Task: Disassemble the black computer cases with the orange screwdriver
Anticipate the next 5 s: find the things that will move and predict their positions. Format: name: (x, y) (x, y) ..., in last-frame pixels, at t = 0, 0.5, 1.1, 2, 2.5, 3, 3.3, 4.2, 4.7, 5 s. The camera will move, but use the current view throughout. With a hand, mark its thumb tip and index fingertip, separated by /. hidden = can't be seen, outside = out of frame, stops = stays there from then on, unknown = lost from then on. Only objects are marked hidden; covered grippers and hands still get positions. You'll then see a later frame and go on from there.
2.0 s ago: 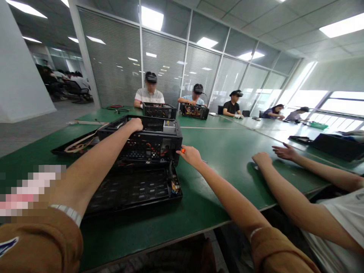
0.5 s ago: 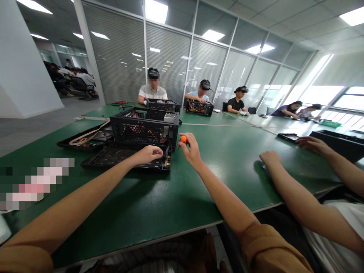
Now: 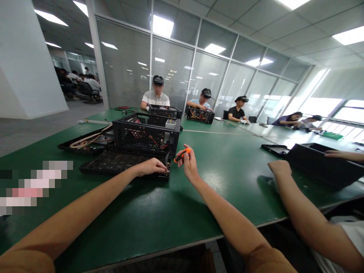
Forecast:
right hand: (186, 153)/(185, 146) (188, 152)/(187, 144) (184, 155)/(183, 146) (184, 154)/(182, 148) (185, 154)/(183, 152) stops

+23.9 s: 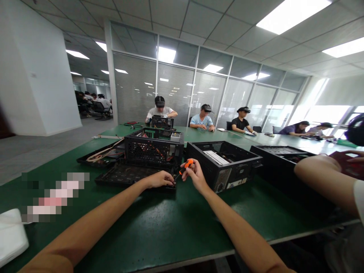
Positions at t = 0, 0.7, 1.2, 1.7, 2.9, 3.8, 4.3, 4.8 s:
orange screwdriver: (185, 166) (185, 169) (187, 168) (187, 167) (186, 167) (188, 167) (190, 167) (158, 194)
left hand: (174, 187)/(176, 186) (173, 186)/(175, 186) (173, 187)/(175, 186) (173, 187)/(176, 186) (173, 187)/(176, 186) (172, 187)/(175, 186) (174, 187)/(174, 185) (149, 156)/(151, 156)
right hand: (188, 169)/(189, 164) (187, 168)/(187, 163) (189, 167)/(189, 159) (190, 167)/(189, 158) (190, 167)/(189, 162) (192, 166)/(190, 160) (194, 166)/(193, 162) (150, 199)/(158, 194)

